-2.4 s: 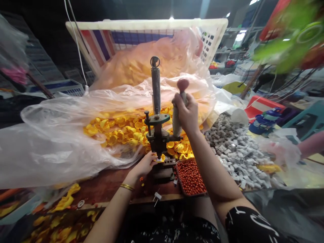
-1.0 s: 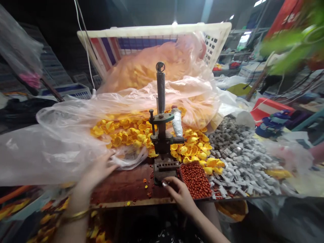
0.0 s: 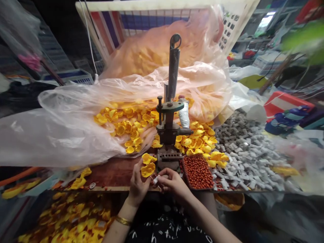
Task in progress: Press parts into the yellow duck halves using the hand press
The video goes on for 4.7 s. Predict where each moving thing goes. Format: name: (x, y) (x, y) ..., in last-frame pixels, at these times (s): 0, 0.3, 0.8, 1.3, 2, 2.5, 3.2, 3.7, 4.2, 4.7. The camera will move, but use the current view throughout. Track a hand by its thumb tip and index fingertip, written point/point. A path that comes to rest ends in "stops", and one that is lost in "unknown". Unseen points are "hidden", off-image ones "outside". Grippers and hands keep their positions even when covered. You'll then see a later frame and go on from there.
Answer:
yellow duck shell: (149, 167) (154, 169) (160, 166) (162, 165) (157, 159) (159, 160) (163, 153) (168, 151) (165, 153) hidden
yellow duck shell: (147, 159) (151, 160) (148, 163) (147, 166) (129, 164) stops
small grey wind-up motor: (155, 180) (156, 179) (159, 178) (156, 171) (153, 161) (156, 164) (161, 153) (165, 153) hidden hidden
left hand: (151, 174)/(141, 160) (156, 174)/(149, 161) (157, 174)/(160, 164) (161, 175)/(169, 167) (155, 163)/(156, 160) (159, 163)/(160, 161) (164, 157)/(164, 152) (166, 154)/(168, 156) (164, 154)/(163, 154) (134, 164)/(129, 164)
right hand: (158, 177)/(160, 177) (158, 174)/(164, 176) (161, 175)/(168, 176) (164, 170)/(172, 176) (174, 163)/(173, 163) (165, 165)/(166, 164) (167, 158)/(168, 157) (188, 89)/(185, 98) unknown

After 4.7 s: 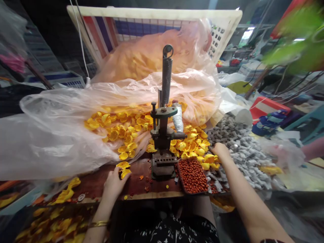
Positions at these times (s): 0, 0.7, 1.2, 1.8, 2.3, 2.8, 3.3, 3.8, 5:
yellow duck shell: (124, 169) (130, 172) (139, 172) (152, 171) (154, 172) (156, 171) (157, 167) (147, 165) (152, 168)
small grey wind-up motor: hidden hidden (215, 143) (165, 168) (163, 169) (162, 170) (159, 175) (146, 170) (149, 171)
left hand: (128, 170)/(122, 170) (134, 173)/(127, 165) (142, 174)/(137, 164) (152, 175)/(150, 162) (152, 168)/(154, 159) (154, 172)/(154, 162) (154, 175)/(152, 158) (152, 172)/(149, 166) (152, 171)/(154, 168)
right hand: (212, 149)/(214, 148) (213, 147)/(212, 146) (214, 143)/(216, 143) (166, 170)/(165, 167) (158, 182)/(154, 181) (165, 177)/(159, 173) (162, 172)/(161, 166) (190, 170)/(186, 169) (158, 173)/(157, 172)

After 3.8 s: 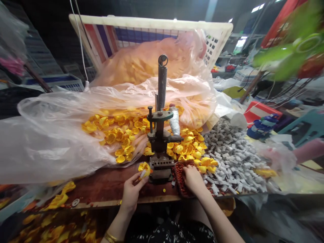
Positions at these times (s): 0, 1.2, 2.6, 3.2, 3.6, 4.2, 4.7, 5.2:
yellow duck shell: (144, 169) (150, 172) (160, 160) (154, 160) hidden hidden hidden hidden
yellow duck shell: hidden hidden hidden hidden (148, 150) (142, 160) (141, 168) (149, 167)
small grey wind-up motor: (143, 174) (146, 175) (157, 161) hidden hidden hidden hidden hidden
left hand: (149, 176)/(146, 171) (149, 176)/(151, 172) (157, 163)/(160, 163) (157, 161)/(158, 159) (124, 165)/(124, 165) (145, 166)/(142, 159) (145, 176)/(138, 167) (149, 176)/(146, 167)
right hand: (187, 174)/(183, 173) (155, 177)/(154, 176) (175, 97)/(174, 103) (174, 104)/(173, 108) (220, 162)/(218, 161) (213, 158)/(213, 157) (213, 155)/(210, 154) (179, 161)/(178, 160)

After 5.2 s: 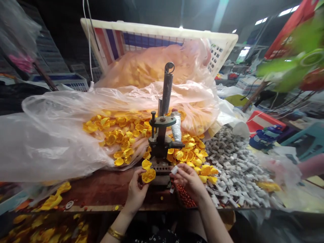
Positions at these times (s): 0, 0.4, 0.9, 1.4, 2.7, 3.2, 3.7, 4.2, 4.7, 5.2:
tape-wrapped press lever with red knob: (176, 127) (176, 127) (176, 127) (176, 127) (176, 127) (176, 127) (178, 122) (181, 117) (176, 126) (176, 126)
yellow duck shell: (148, 172) (150, 173) (151, 175) (144, 171) (150, 174) (155, 166) (160, 163) (152, 161) hidden hidden
small grey wind-up motor: (175, 170) (163, 183) (156, 185) (145, 179) (146, 177) (153, 166) (157, 165) hidden hidden hidden
left hand: (148, 181)/(145, 171) (147, 183)/(147, 175) (148, 185)/(149, 179) (148, 181)/(147, 174) (149, 177)/(151, 174) (155, 168)/(155, 163) (157, 167)/(160, 167) (158, 163)/(158, 161) (127, 167)/(127, 165) (143, 165)/(145, 160)
right hand: (179, 168)/(178, 167) (164, 180)/(161, 177) (155, 181)/(161, 183) (181, 176)/(179, 178) (154, 179)/(154, 178) (160, 169)/(161, 169) unknown

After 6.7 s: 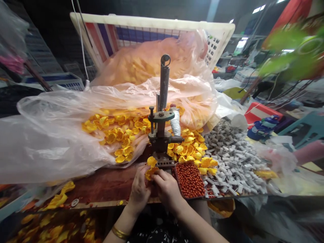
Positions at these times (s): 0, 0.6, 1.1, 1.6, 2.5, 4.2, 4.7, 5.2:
yellow duck shell: hidden hidden hidden hidden (127, 154) (127, 154) (128, 151) (150, 179)
small grey wind-up motor: hidden hidden hidden hidden hidden hidden (208, 150) (170, 173)
left hand: (147, 179)/(150, 166) (149, 173)/(146, 167) (145, 171)/(145, 170) (146, 172)/(145, 170) (150, 171)/(152, 168) (53, 157)/(96, 142) (129, 153)/(124, 148) (146, 170)/(150, 169)
right hand: (155, 181)/(146, 176) (183, 167)/(179, 169) (183, 168)/(181, 171) (181, 168)/(180, 170) (157, 173)/(155, 172) (212, 156)/(212, 156) (208, 149)/(206, 147) (169, 172)/(168, 168)

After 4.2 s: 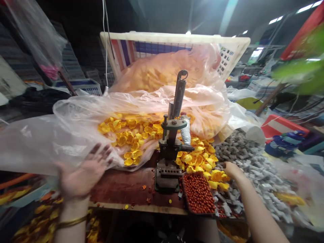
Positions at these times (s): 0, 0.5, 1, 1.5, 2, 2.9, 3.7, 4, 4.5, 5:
yellow duck shell: (137, 157) (138, 155) (158, 185) (158, 189) (158, 190) (159, 173) (162, 173) (160, 165) (168, 165) hidden
small grey wind-up motor: hidden (220, 162) (179, 182) (168, 179) (164, 178) (155, 175) (158, 176) (157, 168) (166, 167) hidden
left hand: (77, 153)/(111, 143) (139, 156)/(134, 150) (155, 175)/(158, 175) (164, 176)/(166, 177) (166, 177)/(163, 173) (158, 176)/(156, 175) (160, 177)/(161, 177) (162, 169)/(162, 168) (169, 169)/(168, 168) unknown
right hand: (224, 169)/(224, 169) (221, 161)/(218, 159) (178, 181)/(177, 176) (169, 187)/(166, 180) (168, 189)/(165, 179) (188, 175)/(185, 175) (163, 181)/(164, 182) (164, 174)/(168, 174) (194, 109)/(188, 114) unknown

